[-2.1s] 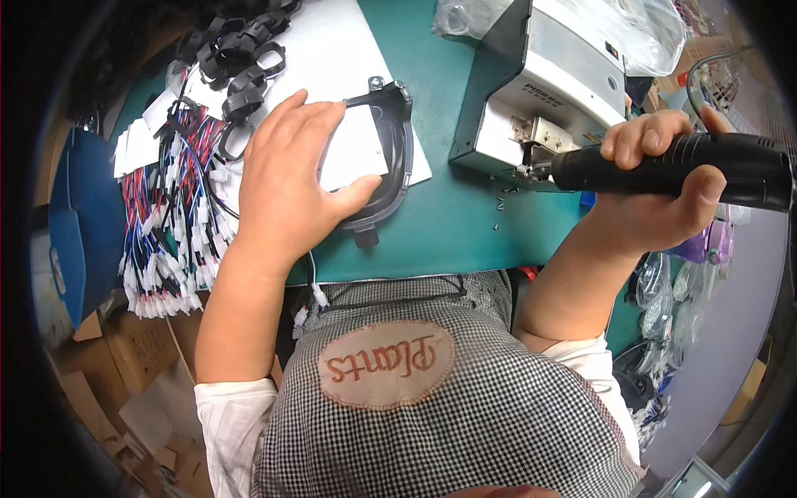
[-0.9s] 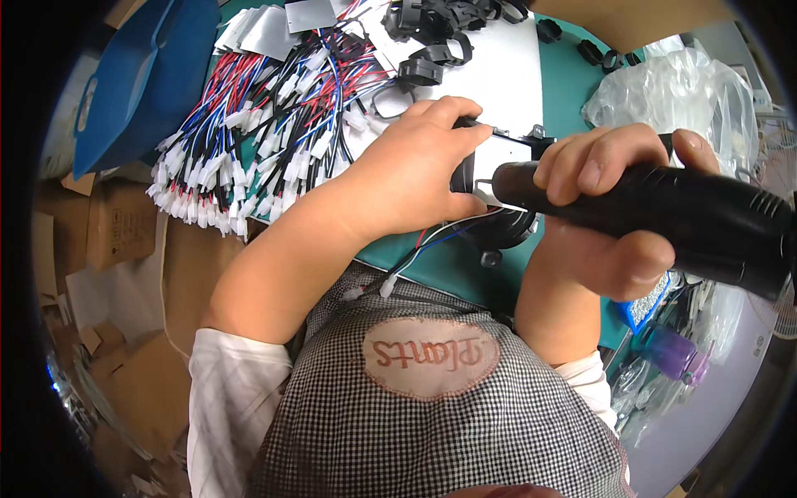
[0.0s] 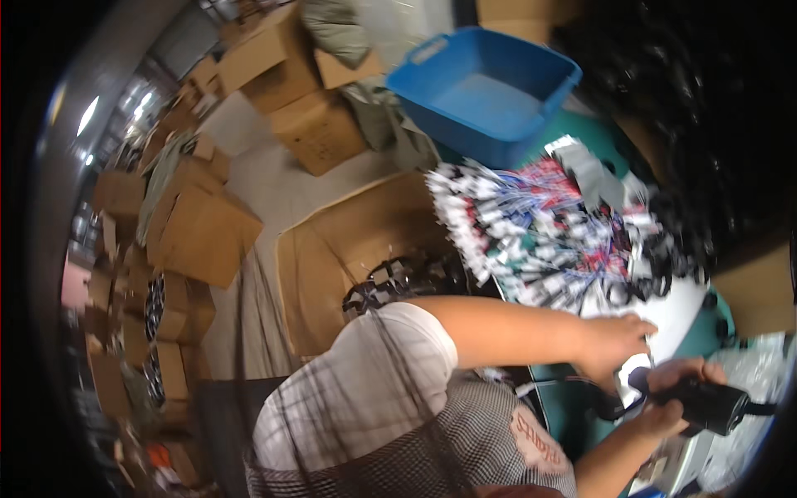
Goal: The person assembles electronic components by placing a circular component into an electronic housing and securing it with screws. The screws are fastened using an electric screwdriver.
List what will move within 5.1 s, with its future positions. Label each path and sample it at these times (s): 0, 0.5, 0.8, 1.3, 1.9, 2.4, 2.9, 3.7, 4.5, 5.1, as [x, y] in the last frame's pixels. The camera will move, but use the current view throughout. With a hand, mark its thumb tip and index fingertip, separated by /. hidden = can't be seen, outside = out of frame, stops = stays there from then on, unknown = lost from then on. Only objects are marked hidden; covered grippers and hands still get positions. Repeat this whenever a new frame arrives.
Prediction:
black electric screwdriver: [695, 400] [685, 411] [682, 469] [685, 470] [676, 461] [678, 458] [683, 450] [686, 479] [682, 469] [680, 464]
black housing with wired board: [626, 386] [628, 372] [621, 332] [397, 273] hidden hidden hidden hidden hidden hidden
black plastic housing: hidden hidden hidden hidden hidden hidden [668, 174] [624, 359] hidden hidden
left hand: [608, 392]/[644, 357] [609, 382]/[642, 344] [588, 352]/[620, 289] [397, 276]/[376, 269] [405, 201]/[404, 202] [676, 204]/[687, 176] [673, 174]/[656, 157] [625, 319]/[633, 321] [742, 384]/[746, 377] [747, 402]/[750, 394]
right hand: [671, 410]/[712, 358] [680, 422]/[718, 378] outside/[710, 467] outside/[710, 460] [681, 483]/[713, 448] [672, 472]/[702, 443] [674, 459]/[701, 436] outside/[708, 463] outside/[676, 470] [687, 482]/[694, 451]

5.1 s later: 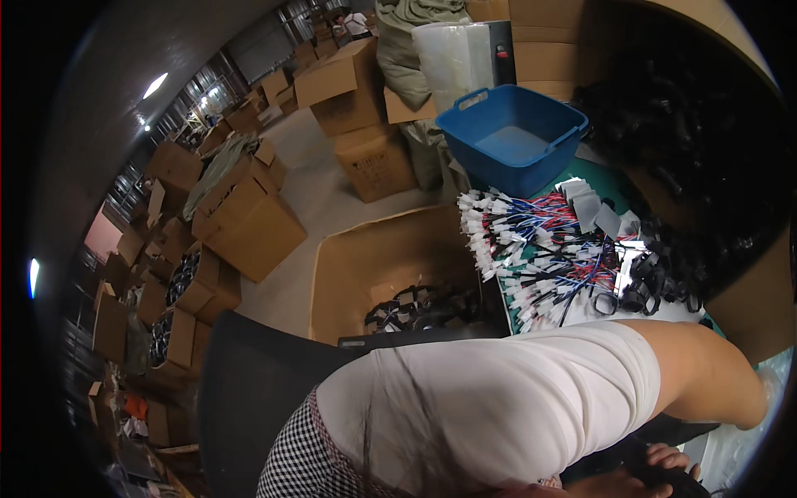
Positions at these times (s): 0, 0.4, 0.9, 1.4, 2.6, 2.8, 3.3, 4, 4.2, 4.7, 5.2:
black electric screwdriver: [660, 476] [656, 475] [645, 451] [657, 466] [663, 465] [665, 465] [667, 468] [665, 465] stops
clear plastic lens: hidden hidden [656, 332] [610, 358] [606, 371] [605, 369] [611, 370] stops
black plastic ring: hidden hidden hidden hidden [611, 304] [611, 304] [621, 298] [617, 364] [608, 369] stops
left hand: [742, 429]/[745, 422] [745, 436]/[746, 425] [657, 335]/[658, 327] [613, 358]/[623, 346] [587, 380]/[607, 368] [585, 385]/[606, 373] [621, 306]/[630, 300] [597, 360]/[607, 357] [589, 368]/[597, 364] stops
right hand: [668, 495]/[677, 464] outside/[675, 466] [674, 484]/[690, 446] [659, 493]/[700, 458] outside/[703, 456] [655, 496]/[703, 456] [658, 492]/[702, 456] [656, 494]/[701, 456] outside/[702, 455] stops

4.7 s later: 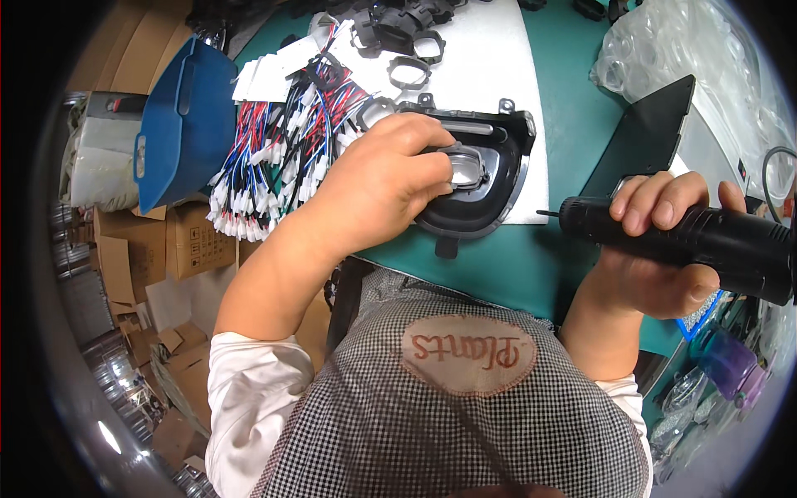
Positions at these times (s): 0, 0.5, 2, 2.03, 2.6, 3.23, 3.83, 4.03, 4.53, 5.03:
black electric screwdriver: [679, 238] [676, 235] [690, 264] [692, 272] [730, 364] [722, 329] [661, 254] [655, 227] [604, 214] [658, 221]
metal circuit board with wires: hidden hidden [175, 44] [163, 48] [218, 108] [339, 149] [468, 162] [471, 162] [472, 159] [480, 163]
left hand: [441, 187]/[441, 177] [440, 188]/[445, 178] [208, 39]/[165, 36] [186, 38]/[140, 41] [192, 113]/[236, 62] [336, 211]/[342, 105] [447, 190]/[448, 119] [451, 190]/[449, 121] [456, 193]/[452, 122] [465, 196]/[460, 120]
right hand: [708, 334]/[734, 176] [708, 330]/[734, 179] [716, 345]/[759, 218] [716, 357]/[764, 229] unknown

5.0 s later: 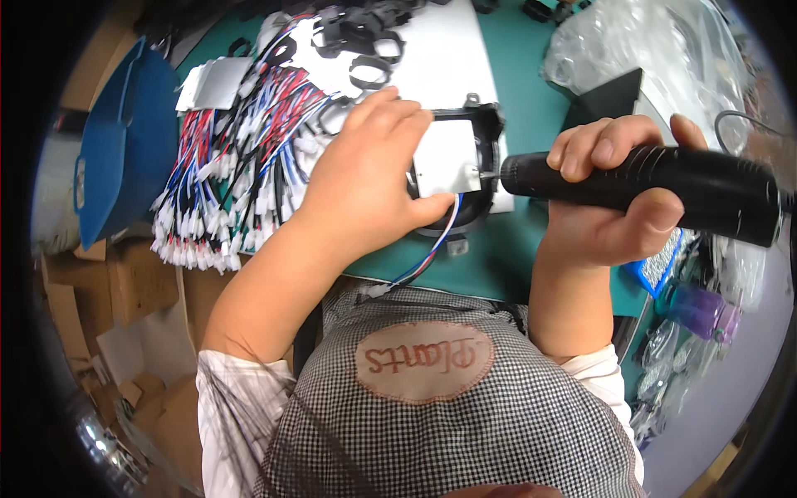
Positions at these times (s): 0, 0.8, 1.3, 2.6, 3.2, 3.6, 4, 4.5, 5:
black electric screwdriver: [641, 184] [707, 263] [643, 246] [561, 168] [660, 210] [660, 215] [655, 211] [626, 196] [621, 194]
black plastic housing: [455, 168] [472, 181] [462, 183] [473, 187] [233, 258] [277, 301] [272, 315] hidden hidden
metal circuit board with wires: [447, 157] [451, 165] [460, 169] [471, 167] [243, 225] hidden hidden hidden hidden
left hand: [432, 192]/[427, 116] [422, 194]/[442, 120] [431, 204]/[434, 129] [461, 209]/[447, 141] [247, 273]/[224, 222] [273, 308]/[276, 312] [236, 278]/[246, 270] [266, 71]/[277, 59] outside
right hand: [685, 219]/[677, 101] [741, 315]/[750, 221] [704, 385]/[766, 193] [570, 221]/[576, 61] [748, 277]/[727, 183] [726, 269]/[697, 163] [705, 247]/[701, 150] [638, 230]/[641, 143] [593, 246]/[610, 158]

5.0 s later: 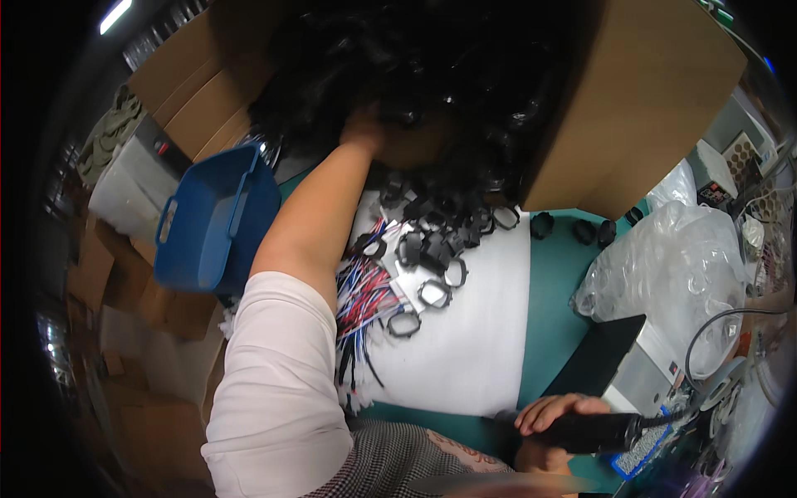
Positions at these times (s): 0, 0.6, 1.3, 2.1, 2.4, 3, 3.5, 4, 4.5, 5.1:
black electric screwdriver: [579, 431] [573, 432] [609, 461] [620, 457] [618, 457] [611, 451] [603, 451] [600, 446] [598, 444] [595, 441]
black plastic housing: [392, 110] [367, 81] [464, 380] stops
clear plastic lens: hidden hidden hidden hidden [696, 267] [476, 376] [465, 382] stops
black plastic ring: hidden hidden hidden hidden hidden [444, 307] [444, 307] [444, 307] [434, 305] [465, 383]
left hand: [387, 125]/[377, 99] [374, 114]/[378, 94] [436, 337]/[444, 317] [659, 248]/[664, 242] [699, 275]/[690, 258] [476, 359]/[473, 349] [458, 371]/[454, 371] [451, 368]/[463, 352] [418, 310]/[415, 302] [449, 390]/[449, 385]
right hand: [548, 459]/[578, 408] [535, 456]/[572, 400] [587, 491]/[621, 423] [572, 490]/[622, 427] [572, 492]/[618, 425] [603, 482]/[637, 405] [605, 489]/[641, 405] [605, 478]/[640, 399] stops

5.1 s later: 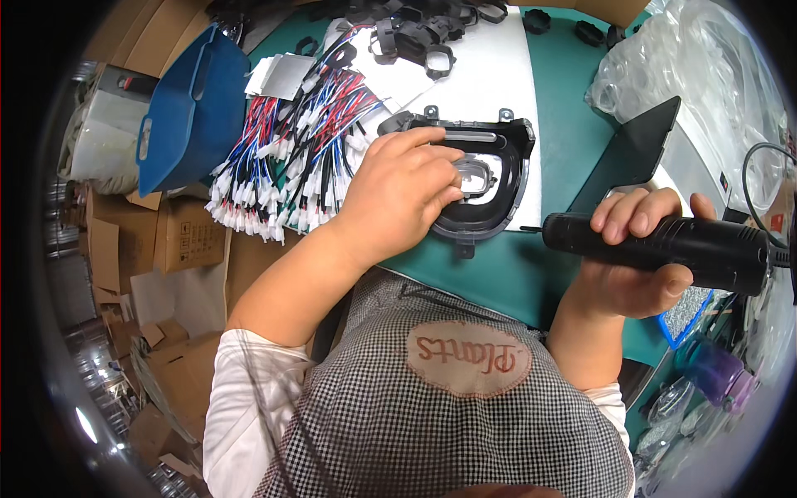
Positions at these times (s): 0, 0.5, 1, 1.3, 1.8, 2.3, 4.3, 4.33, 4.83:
black electric screwdriver: [658, 247] [656, 248] [657, 241] [656, 242] [668, 281] [713, 366] [705, 336] [704, 333] [656, 278]
metal circuit board with wires: [288, 76] [288, 76] [295, 77] [215, 49] [100, 94] hidden [416, 166] [419, 166] [466, 172]
left hand: [452, 194]/[449, 183] [377, 114]/[375, 85] [285, 102]/[292, 56] [232, 63]/[203, 31] [155, 74]/[104, 69] unknown
right hand: [685, 301]/[704, 183] [685, 294]/[702, 186] [679, 282]/[698, 182] [689, 285]/[705, 187] [698, 355]/[737, 234] [708, 450]/[780, 357] [709, 419]/[773, 303] [708, 417]/[771, 298] [685, 428]/[771, 237]

